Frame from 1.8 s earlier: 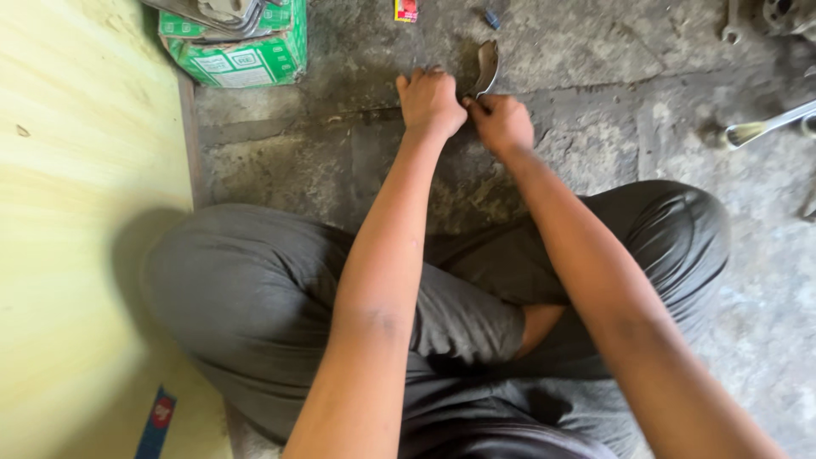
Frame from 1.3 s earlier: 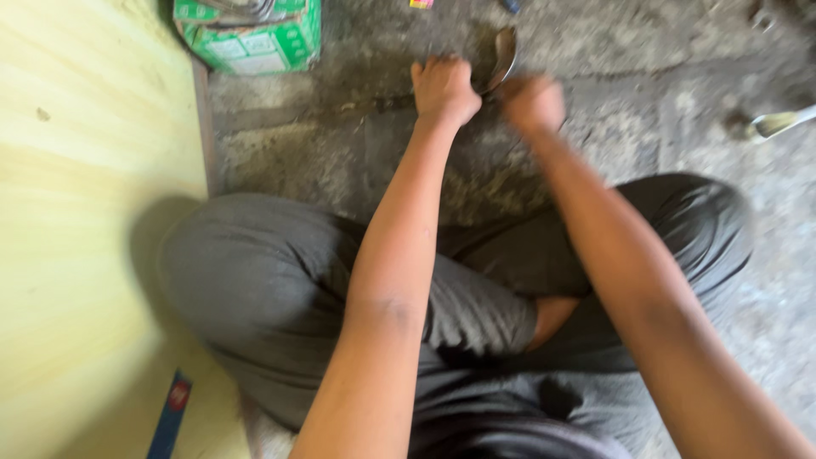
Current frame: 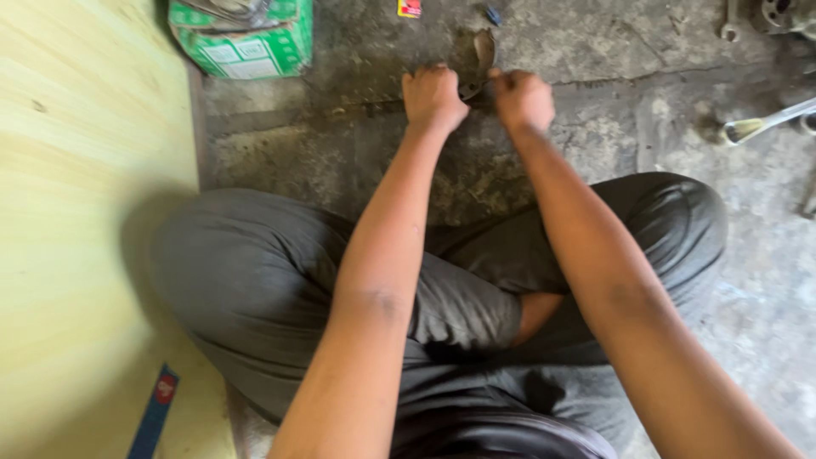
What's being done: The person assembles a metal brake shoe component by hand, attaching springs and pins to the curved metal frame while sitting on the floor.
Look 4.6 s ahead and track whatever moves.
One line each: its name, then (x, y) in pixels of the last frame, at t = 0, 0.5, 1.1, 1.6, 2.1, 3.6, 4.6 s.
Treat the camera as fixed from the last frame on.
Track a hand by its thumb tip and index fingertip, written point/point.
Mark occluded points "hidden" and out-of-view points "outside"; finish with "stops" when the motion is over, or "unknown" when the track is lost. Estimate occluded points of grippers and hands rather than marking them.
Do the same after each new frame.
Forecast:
small dark piece of sandpaper: (495, 82) (492, 89) (497, 68) (572, 25) (533, 36) (487, 96) (490, 86)
left hand: (462, 103)/(452, 82) (459, 97)/(458, 87) (459, 97)/(457, 85) (439, 98)/(449, 83) (470, 95)/(468, 85) (469, 94)/(469, 87) (468, 85)/(468, 86)
right hand: (487, 80)/(497, 93) (491, 78)/(502, 86) (488, 71)/(497, 89) (574, 35)/(573, 31) (538, 44)/(535, 51) (499, 83)/(506, 86) (490, 81)/(498, 78)

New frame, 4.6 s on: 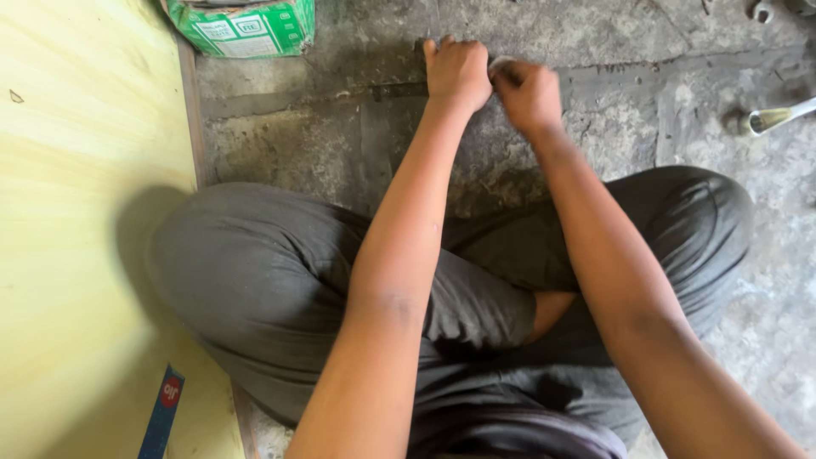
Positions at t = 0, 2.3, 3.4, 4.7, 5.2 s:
curved metal brake shoe: (493, 66) (474, 86) (474, 86) (480, 88) (486, 78)
small dark piece of sandpaper: (501, 75) (579, 24) (502, 49) (487, 85) (512, 54)
right hand: (501, 70)/(509, 66) (589, 18)/(570, 46) (500, 44)/(513, 63) (491, 67)/(507, 76) (502, 61)/(509, 82)

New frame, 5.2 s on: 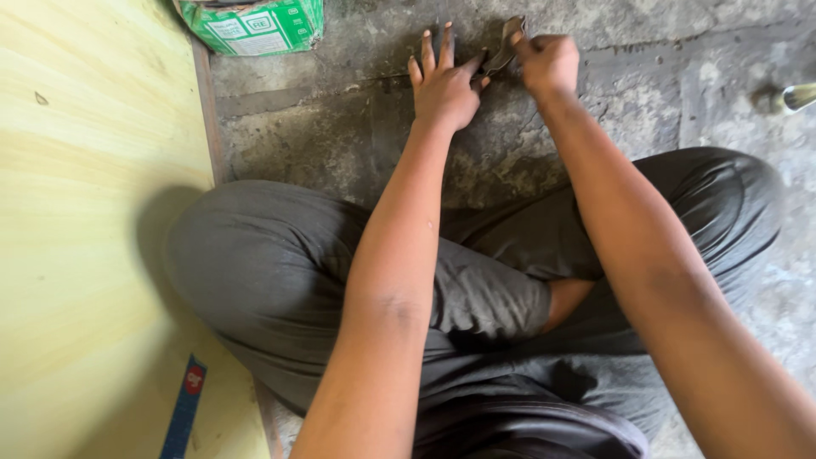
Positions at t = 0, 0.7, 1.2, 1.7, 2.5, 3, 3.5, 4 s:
curved metal brake shoe: (493, 64) (490, 72) (491, 71) (498, 59) (473, 70) (484, 66) (492, 63) (506, 72)
small dark piece of sandpaper: (520, 40) (497, 81) (502, 78) (529, 26) (519, 43) (502, 62) (487, 81) (588, 9)
left hand: (480, 79)/(480, 53) (482, 80)/(479, 53) (482, 82)/(478, 56) (483, 84)/(476, 62) (482, 94)/(456, 60) (466, 90)/(454, 76) (468, 90)/(454, 73) (463, 86)/(469, 58)
right hand: (510, 46)/(517, 68) (503, 54)/(517, 65) (515, 54)/(526, 61) (513, 51)/(527, 73) (524, 42)/(525, 67) (493, 61)/(505, 77) (486, 72)/(496, 77) (592, 9)/(580, 27)

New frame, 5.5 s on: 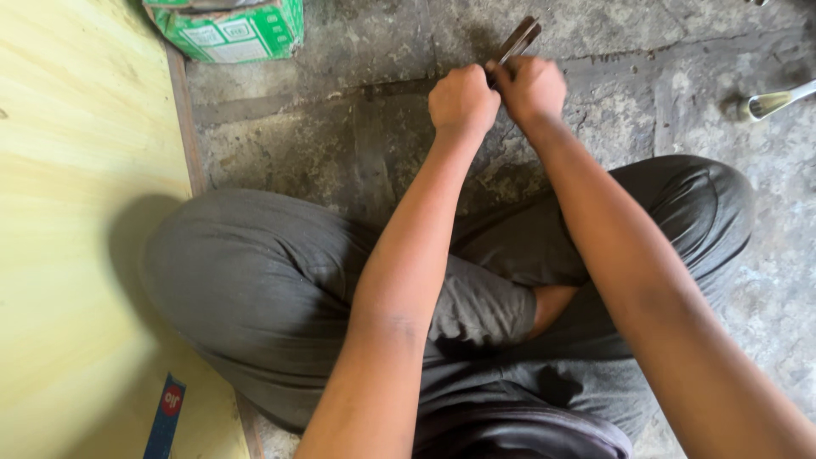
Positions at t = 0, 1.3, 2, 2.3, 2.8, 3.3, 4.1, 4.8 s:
small dark piece of sandpaper: (500, 70) (503, 48) (510, 50) (513, 66) (505, 76) (514, 72) (508, 49) (595, 30)
right hand: (494, 63)/(511, 75) (495, 50)/(510, 62) (499, 54)/(517, 68) (499, 60)/(511, 71) (498, 68)/(507, 81) (501, 59)/(508, 80) (501, 52)/(512, 67) (591, 28)/(600, 17)

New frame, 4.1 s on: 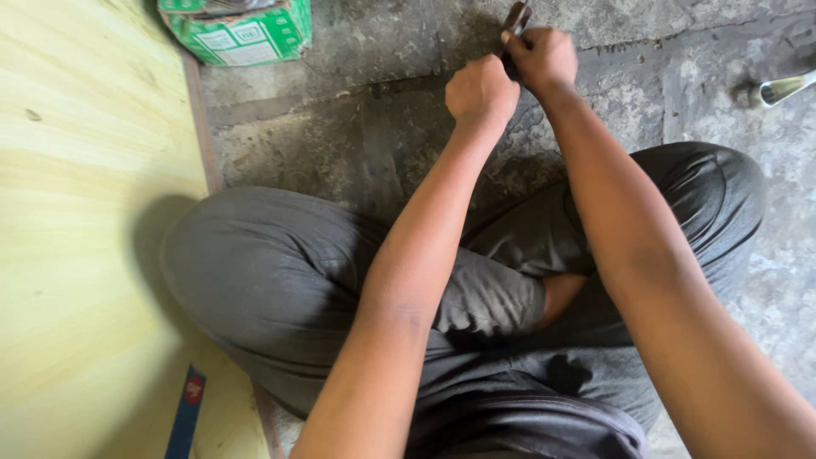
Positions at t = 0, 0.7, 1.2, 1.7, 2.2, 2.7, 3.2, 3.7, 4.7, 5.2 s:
small dark piece of sandpaper: (514, 40) (603, 16) (527, 52) (518, 44) (519, 27) (523, 25) (511, 36) (508, 40) (534, 22) (522, 45)
left hand: (503, 84)/(495, 85) (485, 90)/(490, 65) (491, 80)/(492, 89) (497, 88)/(492, 88) (499, 87)/(493, 90) (495, 87)/(493, 91) (499, 81)/(496, 85) (507, 82)/(500, 84) (506, 84)/(497, 86) (504, 70)/(497, 77)
right hand: (506, 43)/(518, 57) (598, 14)/(607, 2) (524, 47)/(534, 47) (509, 46)/(529, 33) (515, 32)/(514, 29) (513, 36)/(520, 25) (506, 49)/(510, 30) (501, 43)/(517, 24) (526, 26)/(536, 31) (513, 48)/(528, 57)

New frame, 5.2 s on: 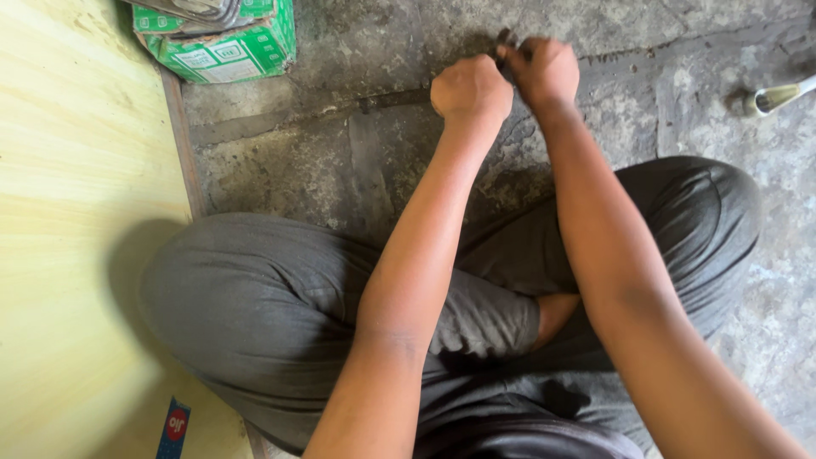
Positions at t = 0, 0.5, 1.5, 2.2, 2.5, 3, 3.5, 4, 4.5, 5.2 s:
curved metal brake shoe: (501, 60) (514, 69) (505, 75) (516, 72) (505, 73) (511, 66) (510, 77) (508, 68) (495, 83) (494, 92)
small dark piece of sandpaper: (510, 52) (526, 32) (528, 37) (537, 44) (543, 48) (552, 42) (548, 19) outside outside (508, 56)
left hand: (490, 79)/(483, 85) (495, 97)/(490, 99) (483, 97)/(481, 100) (491, 95)/(487, 97) (487, 94)/(484, 96) (487, 92)/(485, 91) (485, 96)/(481, 96) (512, 109)/(497, 120) (466, 77)/(447, 35) (484, 102)/(475, 95)
right hand: (502, 55)/(516, 64) (527, 22)/(542, 43) (535, 34)/(539, 56) (548, 22)/(556, 47) (547, 40)/(555, 62) (557, 28)/(565, 51) (559, 22)/(563, 48) outside/(604, 33) outside/(630, 22) (511, 56)/(524, 65)

